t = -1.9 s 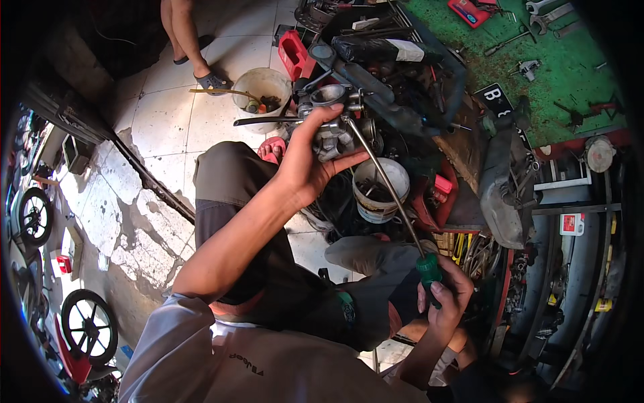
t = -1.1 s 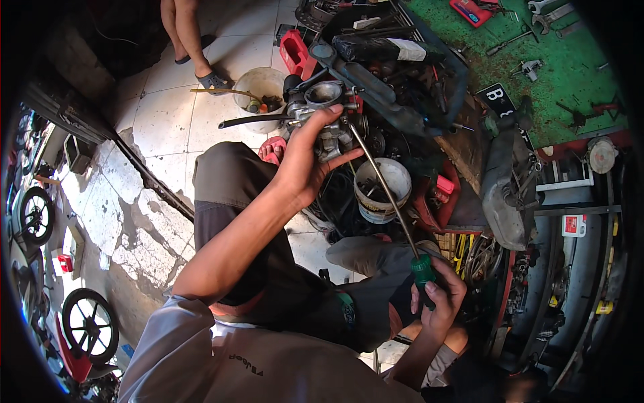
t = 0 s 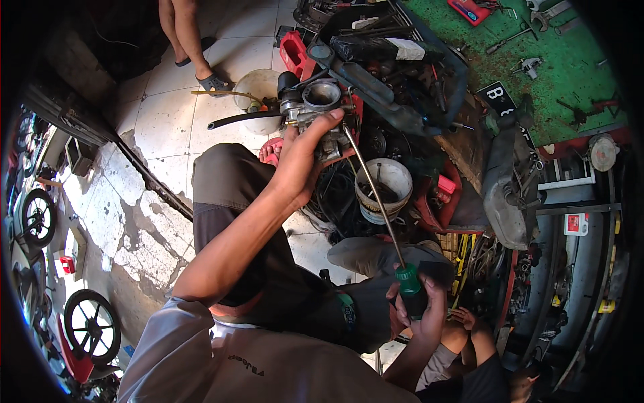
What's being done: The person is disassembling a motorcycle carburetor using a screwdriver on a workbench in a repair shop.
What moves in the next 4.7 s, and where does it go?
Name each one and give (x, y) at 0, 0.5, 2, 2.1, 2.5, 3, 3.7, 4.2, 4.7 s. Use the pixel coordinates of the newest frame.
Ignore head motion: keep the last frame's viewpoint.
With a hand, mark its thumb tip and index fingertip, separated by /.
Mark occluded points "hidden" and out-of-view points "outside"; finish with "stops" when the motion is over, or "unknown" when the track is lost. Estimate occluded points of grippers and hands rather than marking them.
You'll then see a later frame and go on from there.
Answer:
metal carburetor with black hose: (321, 113) (319, 112) (326, 124) (326, 124) (327, 130) (343, 151) (338, 204) (334, 205) (334, 209)
long green-handled screwdriver: (389, 226) (365, 240) (353, 254) (352, 254) (355, 254) (346, 272) (342, 300) (344, 301) (376, 286)
left hand: (336, 114)/(340, 108) (338, 122)/(331, 102) (342, 137)/(331, 106) (342, 138)/(333, 107) (342, 146)/(340, 117) (360, 181)/(350, 145) (348, 222)/(346, 194) (342, 218)/(347, 204) (344, 224)/(341, 202)
right hand: (428, 283)/(410, 263) (380, 298)/(374, 275) (361, 306)/(342, 290) (354, 310)/(344, 291) (362, 292)/(345, 286) (348, 297)/(334, 288) (343, 317)/(335, 310) (343, 301)/(335, 295) (352, 278)/(356, 272)

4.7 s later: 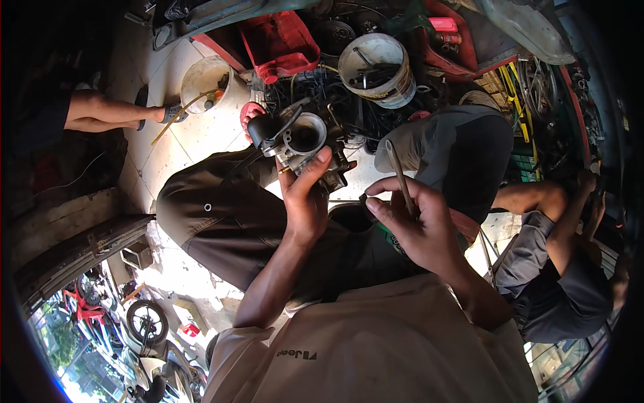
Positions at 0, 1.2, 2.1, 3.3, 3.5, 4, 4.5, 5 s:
metal carburetor with black hose: (304, 144) (290, 140) (294, 119) (293, 121) (321, 130) (349, 154) (338, 144) (308, 139)
long green-handled screwdriver: (408, 199) (457, 2) (431, 214) (373, 219) (373, 216) (397, 243) (396, 242) (383, 231)
left hand: (322, 153)/(310, 129) (306, 157)/(289, 121) (266, 111)/(294, 95) (293, 125)/(267, 108) (326, 137)/(296, 114) (351, 158)/(327, 132) (338, 150)/(315, 128) (307, 143)/(285, 129)
right hand: (370, 207)/(374, 196) outside (433, 225)/(415, 219) (370, 220)/(374, 218) (369, 232)/(373, 228) (414, 274)/(402, 256) (406, 272)/(405, 262) (390, 250)/(382, 238)

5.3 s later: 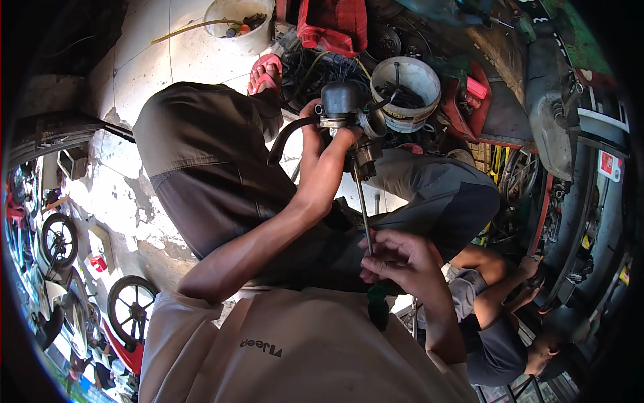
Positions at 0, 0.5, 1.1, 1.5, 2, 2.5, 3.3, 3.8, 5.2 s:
metal carburetor with black hose: (348, 123) (346, 123) (350, 122) (351, 124) (362, 137) (364, 140) (345, 132) (324, 112) (154, 94)
long green-handled screwdriver: (368, 240) (368, 240) (376, 241) (382, 241) (365, 238) (364, 241) (392, 225) (340, 249) (287, 143)
left hand: (352, 128)/(326, 102) (349, 128)/(327, 105) (352, 126)/(329, 103) (353, 129)/(330, 103) (362, 142)/(340, 106) (364, 145)/(343, 111) (343, 131)/(342, 122) (305, 93)/(330, 86) (119, 98)/(157, 78)
right hand: (370, 259)/(363, 247) (371, 255)/(361, 237) (375, 244)/(365, 224) (378, 229)/(365, 210) (364, 237)/(359, 218) (365, 232)/(360, 224) (369, 220)/(358, 225) (330, 247)/(328, 246) (292, 150)/(293, 150)

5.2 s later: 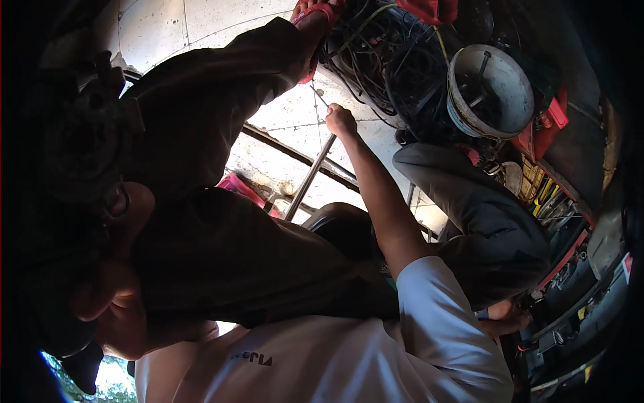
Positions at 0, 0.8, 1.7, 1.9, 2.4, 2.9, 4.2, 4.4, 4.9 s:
metal carburetor with black hose: (89, 141) (103, 135) (245, 54) (224, 45) (206, 59) (425, 199) hidden hidden hidden
long green-handled screwdriver: (324, 102) (326, 100) (575, 224) (586, 230) (589, 160) (591, 207) (402, 326) (416, 340) (421, 393)
left hand: (36, 202)/(91, 102) (42, 138)/(118, 70) unknown
right hand: (329, 112)/(329, 111) (332, 109)/(332, 107) (581, 211)/(573, 203) (594, 217)/(587, 207) (602, 138)/(598, 138) (600, 211)/(598, 183) (402, 335)/(420, 274) (426, 347)/(417, 289) outside/(424, 351)

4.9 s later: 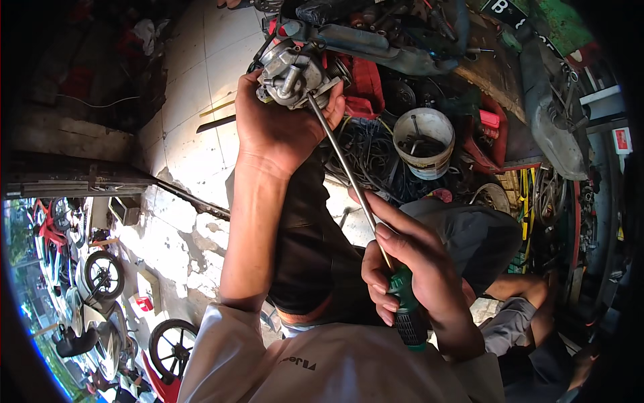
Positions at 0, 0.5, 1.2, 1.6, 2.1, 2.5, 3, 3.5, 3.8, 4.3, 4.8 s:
metal carburetor with black hose: (294, 74) (299, 75) (301, 77) (304, 77) (304, 78) (317, 86) (318, 87) (316, 88) (320, 90) (328, 94) (336, 104)
long green-handled screwdriver: (373, 227) (379, 227) (381, 227) (387, 233) (380, 251) (384, 253) (395, 249) (394, 246) (395, 251) (405, 268) (393, 278)
left hand: (267, 71)/(315, 59) (269, 72)/(319, 59) (271, 74)/(318, 61) (271, 61)/(313, 54) (275, 64)/(320, 61) (287, 70)/(333, 71) (286, 70)/(328, 69) (287, 70)/(325, 64) (290, 70)/(331, 68) (302, 73)/(333, 75) (306, 67)/(340, 68)
right hand: (385, 232)/(356, 199) (392, 234)/(364, 203) (394, 238)/(366, 202) (400, 235)/(363, 240) (378, 241)/(374, 255) (379, 228)/(354, 244) (396, 230)/(373, 246) (395, 225)/(376, 244) (394, 225)/(375, 244) (396, 227)/(377, 235) (381, 218)/(359, 226)

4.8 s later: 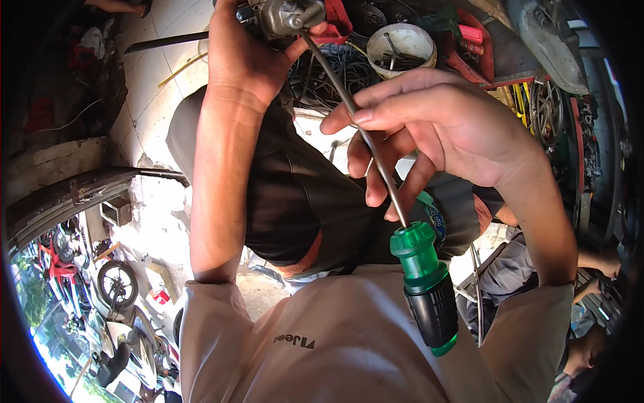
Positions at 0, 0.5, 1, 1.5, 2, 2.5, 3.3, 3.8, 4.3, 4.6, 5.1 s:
metal carburetor with black hose: (285, 15) (298, 13) (314, 12) (305, 12) (314, 14) (333, 39) (356, 75) (358, 75) (360, 75) stops
long green-handled screwdriver: (392, 193) (425, 146) (405, 152) (419, 149) (426, 151) (417, 185) (392, 209) (404, 209) (398, 208) (405, 212) (405, 214)
left hand: outside outside outside outside outside outside/(307, 9) (334, 49)/(333, 72) (340, 43)/(313, 74) (349, 49)/(318, 73) (355, 52)/(314, 73) (351, 58)/(322, 77)
right hand: (357, 110)/(336, 135) (388, 97)/(356, 117) (377, 91)/(370, 109) (394, 92)/(385, 115) (398, 91)/(391, 114) (383, 127)/(391, 141) (394, 208)/(387, 210) (398, 194)/(384, 189) (389, 189)/(377, 178) (391, 191)/(384, 179) (393, 190)/(384, 178)

